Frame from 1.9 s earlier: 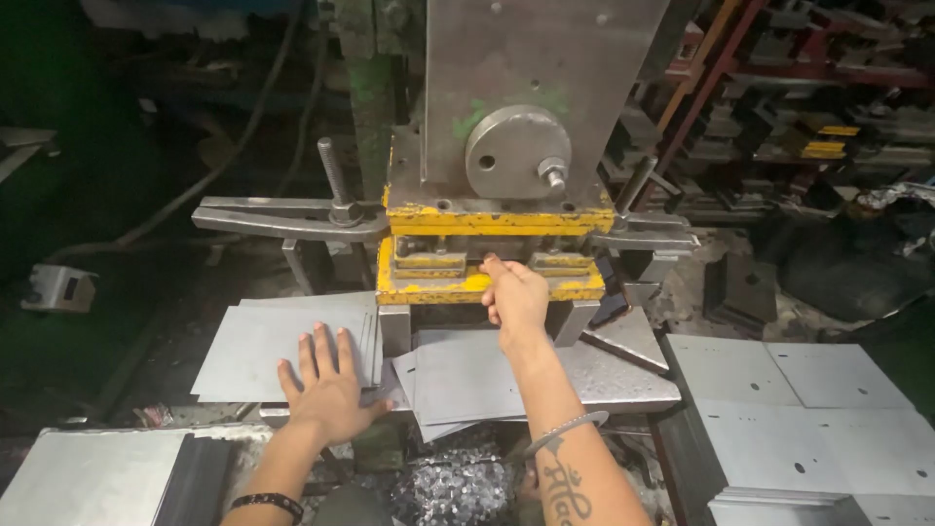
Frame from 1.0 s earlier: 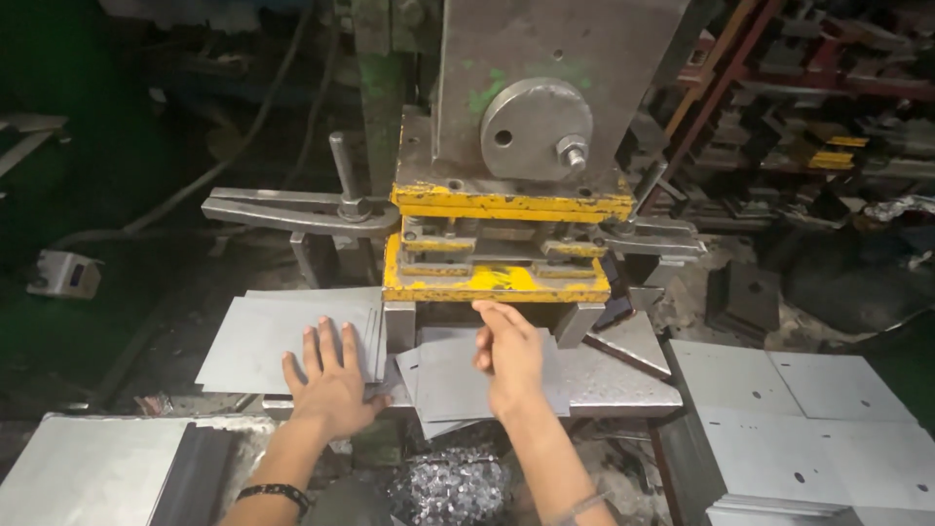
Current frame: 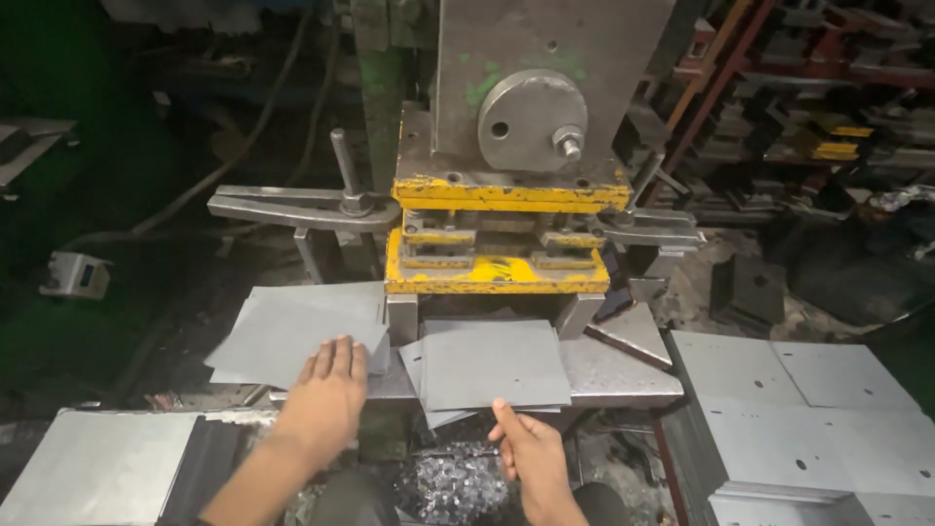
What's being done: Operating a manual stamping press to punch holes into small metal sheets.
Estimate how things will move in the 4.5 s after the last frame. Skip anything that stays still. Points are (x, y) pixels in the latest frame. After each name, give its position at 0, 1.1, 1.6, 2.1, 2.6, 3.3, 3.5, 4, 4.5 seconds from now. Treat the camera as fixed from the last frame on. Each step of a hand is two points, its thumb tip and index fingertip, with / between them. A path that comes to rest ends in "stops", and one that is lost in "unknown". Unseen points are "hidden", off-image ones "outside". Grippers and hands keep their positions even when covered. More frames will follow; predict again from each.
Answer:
grey metal sheet: (295, 339) (502, 257) (499, 257) (501, 254) (499, 256) (495, 366) (485, 369) stops
grey metal sheet: hidden (294, 340) (294, 340) (294, 340) (294, 340) (281, 337) (370, 348) (498, 285) (500, 263)
left hand: (342, 390)/(351, 343) (366, 296)/(374, 290) (397, 396)/(345, 322) (380, 394)/(347, 322) (379, 394)/(346, 321) (328, 374)/(341, 339) (380, 298)/(368, 302) (434, 302)/(432, 290) (355, 311)/(347, 303)
right hand: (503, 406)/(500, 439) (484, 257)/(481, 261) (497, 253)/(488, 268) (499, 254)/(491, 268) (503, 252)/(500, 257) (505, 407)/(499, 439) (476, 426)/(475, 457) (509, 318)/(493, 324) (497, 259)/(490, 261)

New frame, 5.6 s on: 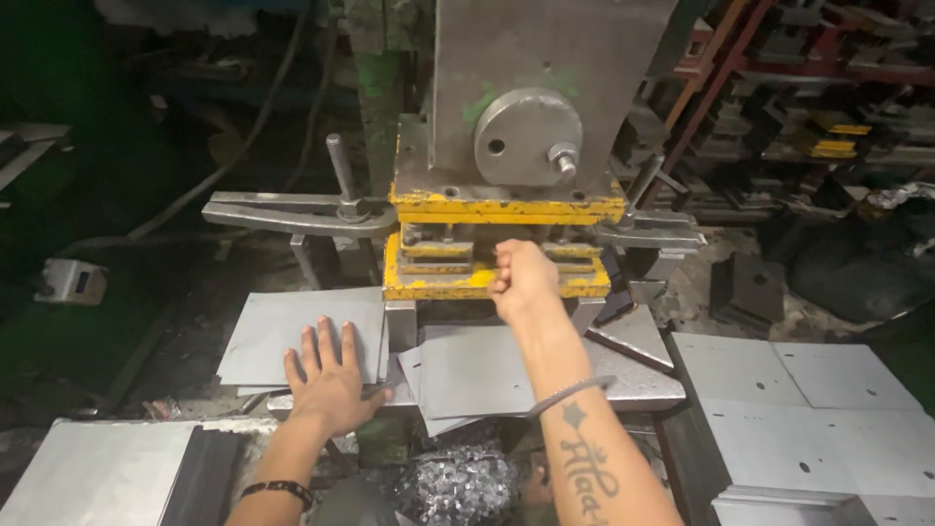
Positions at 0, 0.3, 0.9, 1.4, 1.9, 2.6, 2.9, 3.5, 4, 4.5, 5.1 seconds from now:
grey metal sheet: (497, 257) (502, 272) (492, 364) (477, 367) (477, 367) (477, 367) (477, 367) (477, 367) hidden hidden hidden
grey metal sheet: (302, 338) (302, 338) (295, 341) (496, 352) (497, 263) (497, 255) (496, 255) (497, 253) (498, 348) (478, 369) (478, 369)
grey metal sheet: hidden hidden hidden (299, 333) (299, 333) (299, 333) (299, 333) (299, 333) (299, 333) (351, 361) (494, 274)
left hand: (389, 398)/(342, 325) (388, 396)/(343, 325) (345, 391)/(340, 340) (416, 304)/(433, 316) (404, 294)/(414, 287) (391, 398)/(341, 324) (389, 394)/(341, 323) (392, 396)/(341, 322) (376, 389)/(341, 324) (374, 291)/(354, 303) (423, 291)/(429, 281)
right hand: (506, 248)/(510, 253) (508, 282)/(518, 297) (500, 408)/(501, 436) (448, 424)/(450, 395) (491, 262)/(483, 264) (497, 252)/(488, 267) (497, 253)/(486, 265) (501, 246)/(496, 253) (506, 396)/(501, 413) (465, 445)/(461, 473) (498, 291)/(489, 301)

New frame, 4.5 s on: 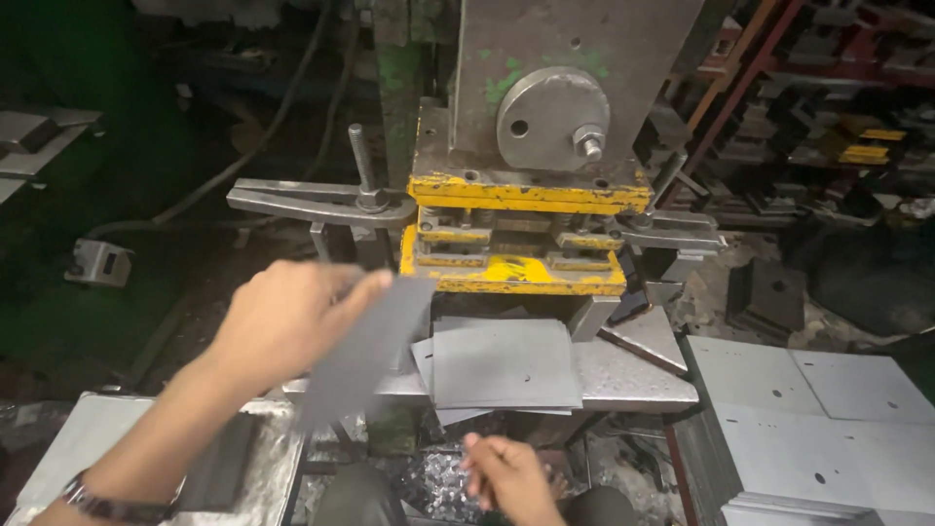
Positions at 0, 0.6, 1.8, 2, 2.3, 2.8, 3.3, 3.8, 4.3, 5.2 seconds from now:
grey metal sheet: (365, 351) (508, 270) (511, 249) (511, 249) (511, 251) (507, 351) (510, 379) stops
grey metal sheet: hidden (317, 320) (317, 320) (317, 320) (317, 320) (317, 320) (303, 296) (310, 325) (319, 341) (321, 348)
left hand: (389, 283)/(369, 294) (437, 285)/(443, 275) (407, 385)/(358, 311) (406, 388)/(358, 312) (407, 388)/(357, 313) (400, 379)/(357, 313) (349, 299)/(331, 288) (366, 377)/(372, 341) (412, 405)/(377, 337) (390, 371)/(381, 355)
right hand: (474, 440)/(469, 467) (512, 287)/(502, 297) (513, 249)/(503, 260) (516, 249)/(506, 252) (517, 243)/(510, 248) (514, 402)/(508, 415) (508, 437)/(501, 467) (496, 455)/(491, 485) (483, 470)/(479, 495) (511, 486)/(522, 486)

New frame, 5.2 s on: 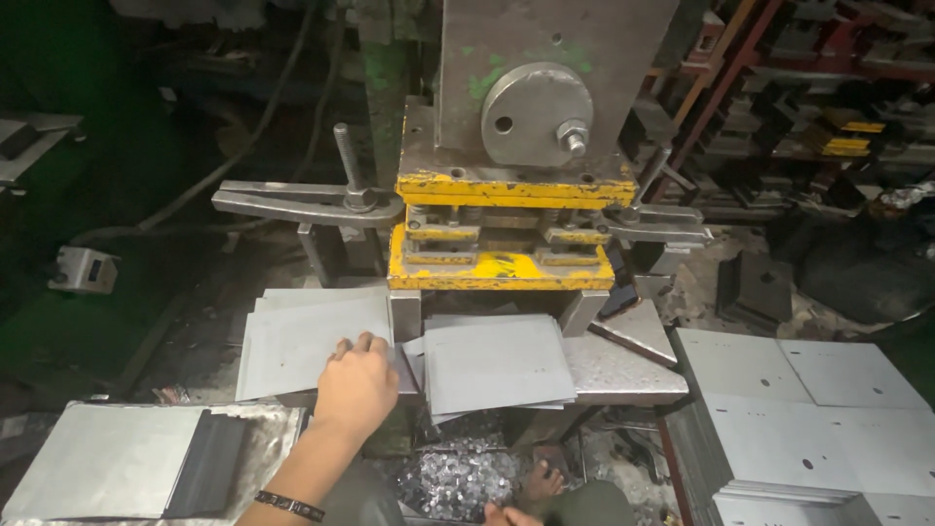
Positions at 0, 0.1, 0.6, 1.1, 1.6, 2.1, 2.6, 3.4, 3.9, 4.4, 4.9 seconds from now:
grey metal sheet: (316, 348) (316, 348) (316, 348) (316, 348) (312, 359) (307, 345) (316, 356) (429, 412) (501, 263) (505, 255) (506, 252)
left hand: (385, 373)/(376, 357) (387, 374)/(377, 361) (389, 376)/(377, 360) (390, 385)/(376, 355) (394, 388)/(378, 350) (389, 357)/(399, 311) (390, 423)/(374, 358) (396, 311)/(399, 324) (386, 405)/(332, 322) (381, 414)/(331, 325) (380, 414)/(333, 323)
right hand: (510, 486)/(521, 486) (538, 462)/(550, 453) (535, 471)/(547, 461) (533, 474)/(546, 463) (535, 473)/(547, 463) (536, 472)/(547, 464) (534, 469)/(543, 463) (463, 417)/(446, 404) (510, 272)/(502, 274) (498, 253)/(495, 251) (510, 247)/(500, 258)

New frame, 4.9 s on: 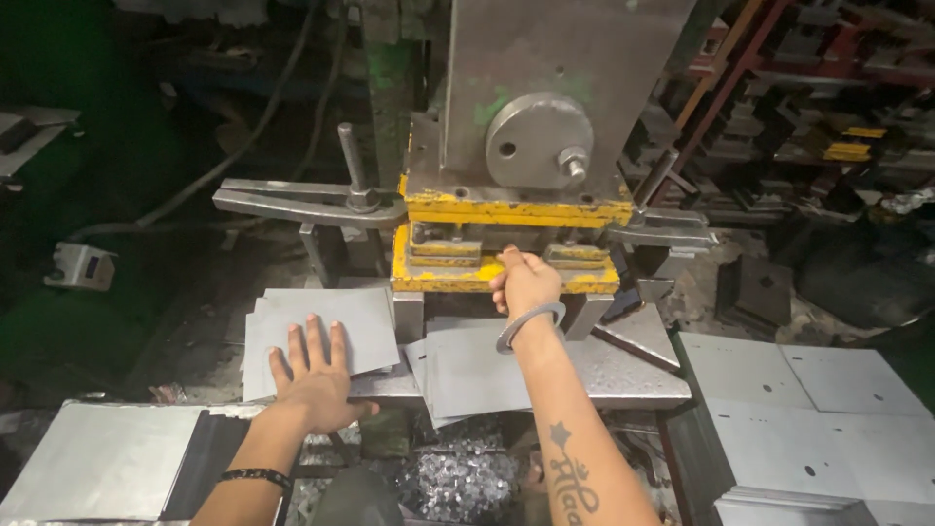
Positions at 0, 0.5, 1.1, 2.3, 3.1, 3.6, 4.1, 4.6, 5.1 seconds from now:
grey metal sheet: (504, 254) (502, 257) (507, 310) hidden (477, 375) stops
grey metal sheet: (324, 336) (324, 336) (324, 336) (490, 349) (490, 314) (486, 293) (499, 260) (504, 254) (507, 251)
left hand: (376, 416)/(330, 324) (373, 414)/(329, 323) (372, 404)/(328, 323) (353, 346)/(335, 313) (425, 280)/(440, 298) (433, 290)/(445, 286) (407, 285)/(415, 283) (411, 384)/(360, 314) (407, 396)/(361, 311)
right hand: (508, 249)/(499, 260) (511, 239)/(511, 246) (526, 362)/(521, 380) (518, 381)/(506, 376) (509, 381)/(487, 371) (524, 321)/(517, 320) (504, 267)/(496, 273) (511, 249)/(502, 256) (512, 247)/(501, 255)

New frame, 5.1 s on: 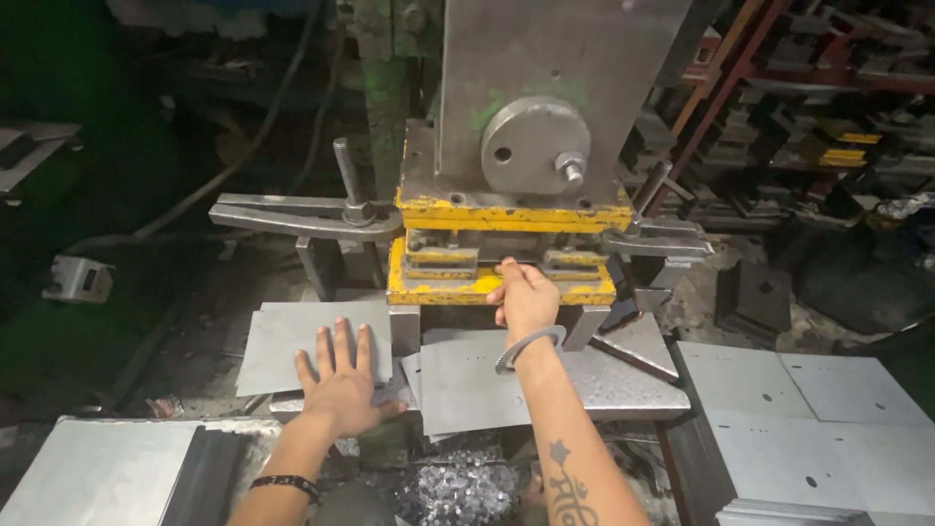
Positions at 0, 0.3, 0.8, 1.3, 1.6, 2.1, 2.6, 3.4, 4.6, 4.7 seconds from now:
grey metal sheet: (503, 264) (503, 267) (505, 268) (516, 367) (491, 388) stops
grey metal sheet: (314, 346) (314, 346) (314, 346) (314, 346) (314, 346) (310, 357) (256, 351) (497, 271) stops
left hand: (404, 411)/(357, 326) (405, 410)/(359, 325) (405, 411)/(358, 327) (405, 412)/(360, 328) (380, 416)/(353, 351) (261, 385)/(208, 385) (170, 406)/(190, 407) (368, 306)/(378, 301) (356, 369)/(300, 328) (355, 368)/(300, 328)
right hand: (508, 260)/(497, 268) (508, 270)/(500, 268) (507, 260)/(504, 262) (527, 408)/(522, 427) (509, 451)/(502, 485) (491, 468)/(484, 497) (495, 470)/(484, 495) (489, 272)/(489, 275) (504, 273)/(494, 272) (503, 267)/(496, 267)

